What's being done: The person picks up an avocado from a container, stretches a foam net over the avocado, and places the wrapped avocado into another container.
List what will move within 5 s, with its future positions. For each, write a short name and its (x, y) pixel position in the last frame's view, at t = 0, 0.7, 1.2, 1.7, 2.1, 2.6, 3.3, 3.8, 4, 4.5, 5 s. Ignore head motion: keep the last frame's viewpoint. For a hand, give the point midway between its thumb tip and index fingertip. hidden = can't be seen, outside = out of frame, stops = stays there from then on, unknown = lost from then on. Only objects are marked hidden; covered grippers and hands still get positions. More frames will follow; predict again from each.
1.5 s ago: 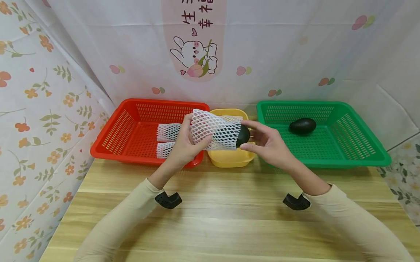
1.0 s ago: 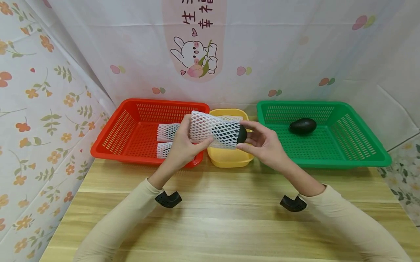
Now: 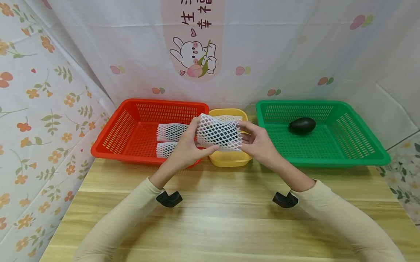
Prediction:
dark avocado: (219, 134) (218, 136) (216, 135) (219, 133) (218, 135) (216, 137) (199, 143) (166, 130) (150, 124) (140, 135) (140, 140)
white foam net sleeve: (219, 133) (221, 135) (218, 134) (220, 133) (222, 134) (220, 137) (204, 142) (170, 131) (154, 125) (143, 136) (143, 141)
left hand: (216, 135) (219, 141) (211, 134) (217, 133) (220, 135) (219, 138) (203, 144) (171, 131) (155, 126) (142, 136) (141, 141)
right hand: (238, 135) (241, 133) (233, 139) (234, 136) (234, 138) (231, 140) (212, 144) (226, 135) (232, 136) (239, 138) (239, 140)

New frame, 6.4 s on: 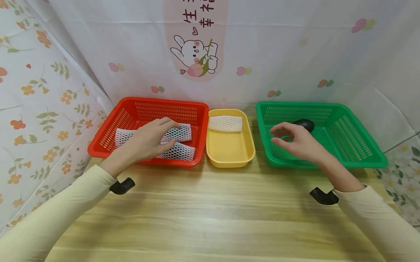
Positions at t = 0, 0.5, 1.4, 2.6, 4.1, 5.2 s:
dark avocado: (303, 126) (303, 126) (303, 126) (300, 127) (252, 162) (247, 183)
left hand: (181, 136) (218, 161) (218, 164) (218, 163) (219, 163) (226, 155)
right hand: (275, 137) (291, 139) (308, 124) (305, 128) (253, 164) (247, 185)

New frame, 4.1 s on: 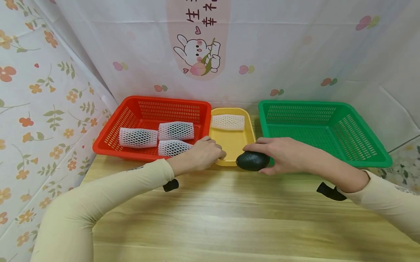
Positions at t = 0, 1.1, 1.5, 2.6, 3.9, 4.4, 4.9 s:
dark avocado: (253, 161) (248, 181) stops
white foam net sleeve: (228, 122) (228, 122) (228, 122) (231, 122) (234, 107) (213, 115) (200, 123)
left hand: (221, 162) (228, 154) (230, 131) (228, 117) (228, 100) (206, 105) (191, 105)
right hand: (255, 163) (249, 184) stops

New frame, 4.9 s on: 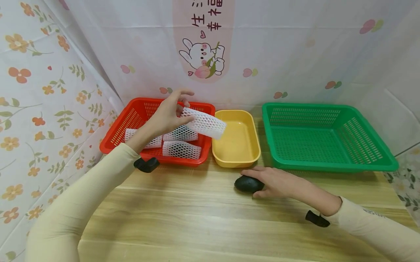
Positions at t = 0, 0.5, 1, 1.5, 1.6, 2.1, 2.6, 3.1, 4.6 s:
white foam net sleeve: (204, 124) (205, 125) (215, 130) (218, 133) (220, 133) (227, 134) (231, 127) (231, 132) (229, 137)
left hand: (196, 107) (197, 114) (205, 119) (209, 122) (210, 122) (220, 124) (213, 129) (225, 132) (230, 146)
right hand: (250, 186) (250, 187) (251, 181) (249, 179) (248, 172) (248, 140) (255, 133) (246, 137) (241, 148)

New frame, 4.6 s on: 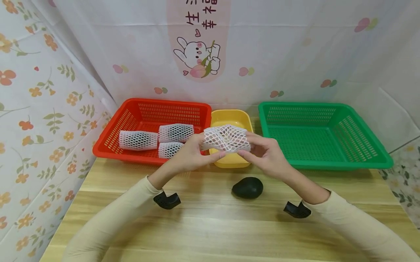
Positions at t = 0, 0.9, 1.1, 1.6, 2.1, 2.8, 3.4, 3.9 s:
dark avocado: (247, 188) (247, 188) (246, 187) (246, 184) (250, 159) (252, 141) (245, 140) (236, 141)
white foam net sleeve: (226, 138) (212, 137) (211, 137) (208, 136) (207, 136) (213, 136) (220, 137) (220, 138)
left hand: (228, 147) (208, 141) (206, 140) (204, 140) (203, 139) (210, 140) (216, 140) (217, 140)
right hand: (239, 149) (250, 191) (248, 190) (248, 185) (255, 162) (258, 145) (253, 142) (245, 141)

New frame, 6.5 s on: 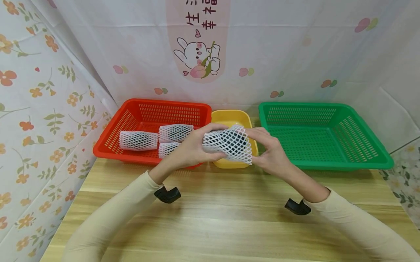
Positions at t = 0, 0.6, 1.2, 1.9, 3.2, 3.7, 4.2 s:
dark avocado: (228, 143) (229, 143) (225, 147) (225, 147) (225, 146) (216, 146) (190, 130)
white foam net sleeve: (228, 143) (231, 144) (228, 147) (229, 146) (229, 146) (222, 146) (195, 130)
left hand: (229, 143) (231, 142) (228, 146) (229, 147) (230, 147) (224, 147) (194, 133)
right hand: (243, 145) (244, 146) (238, 149) (253, 140) (238, 149) (228, 148) (231, 146)

